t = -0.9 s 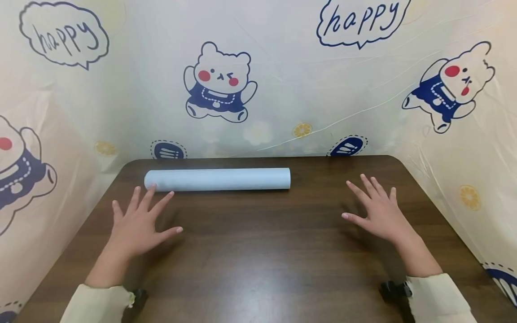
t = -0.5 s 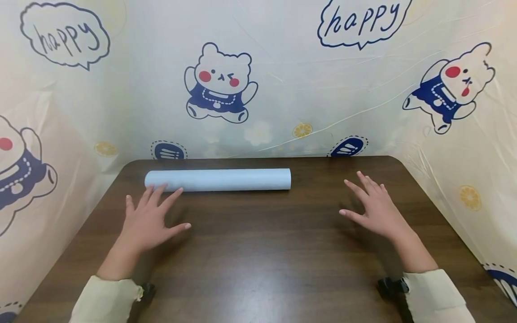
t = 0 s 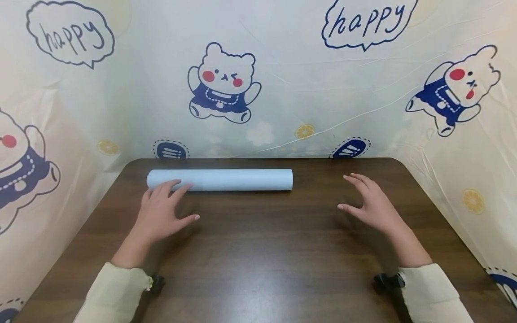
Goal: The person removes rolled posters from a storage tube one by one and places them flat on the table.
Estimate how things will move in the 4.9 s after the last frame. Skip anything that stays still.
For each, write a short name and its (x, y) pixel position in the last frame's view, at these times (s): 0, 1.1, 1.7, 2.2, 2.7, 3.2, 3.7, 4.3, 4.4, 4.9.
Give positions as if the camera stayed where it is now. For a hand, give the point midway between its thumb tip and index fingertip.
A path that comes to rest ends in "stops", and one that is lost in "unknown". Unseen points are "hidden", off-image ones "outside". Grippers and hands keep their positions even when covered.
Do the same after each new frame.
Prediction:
left hand: (187, 202) (208, 187) (218, 182) (225, 180) (228, 183) (226, 185) (223, 183) (226, 185) stops
right hand: (335, 193) (321, 186) (312, 184) (304, 180) (300, 183) (299, 185) stops

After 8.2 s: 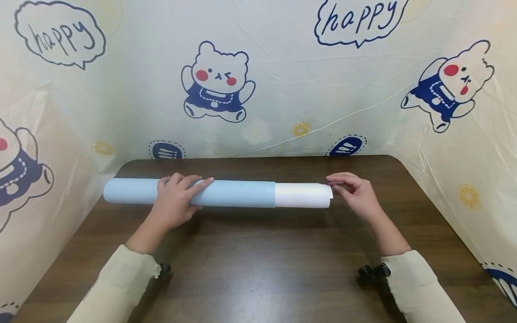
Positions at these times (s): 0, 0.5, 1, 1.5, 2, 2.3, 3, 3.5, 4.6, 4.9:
light blue storage tube: (190, 192) (193, 193) (200, 193) (200, 198) (196, 199) (194, 198) (188, 199) (184, 201) (191, 198) (190, 198)
left hand: (199, 194) (206, 195) (213, 195) (212, 201) (207, 201) (206, 201) (200, 201) (196, 202) (205, 199) (204, 201)
right hand: (322, 184) (301, 195) (289, 197) (290, 203) (296, 202) (299, 201) (307, 199) (316, 198) (305, 200) (307, 202)

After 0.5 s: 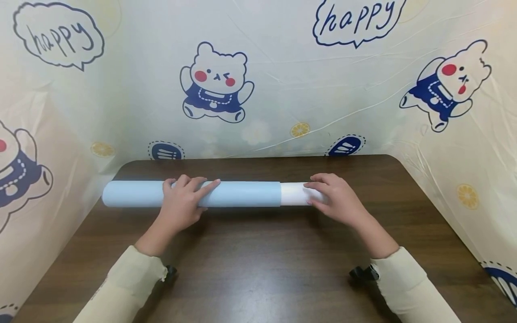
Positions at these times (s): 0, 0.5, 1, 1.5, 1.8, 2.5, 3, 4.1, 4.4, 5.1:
light blue storage tube: (192, 194) (199, 194) (199, 198) (196, 199) (193, 198) (187, 200) (183, 202) (191, 198) (189, 199) (183, 199)
Max Verstappen poster with white back: (294, 194) (294, 196) (294, 201) (291, 200) (291, 199) (290, 198) (290, 198) (303, 199) (304, 200) (312, 199)
left hand: (205, 195) (212, 196) (211, 201) (207, 202) (206, 201) (200, 201) (195, 203) (204, 200) (203, 201) (196, 201)
right hand: (300, 195) (288, 197) (289, 203) (295, 202) (299, 201) (307, 199) (315, 198) (304, 200) (306, 202) (315, 199)

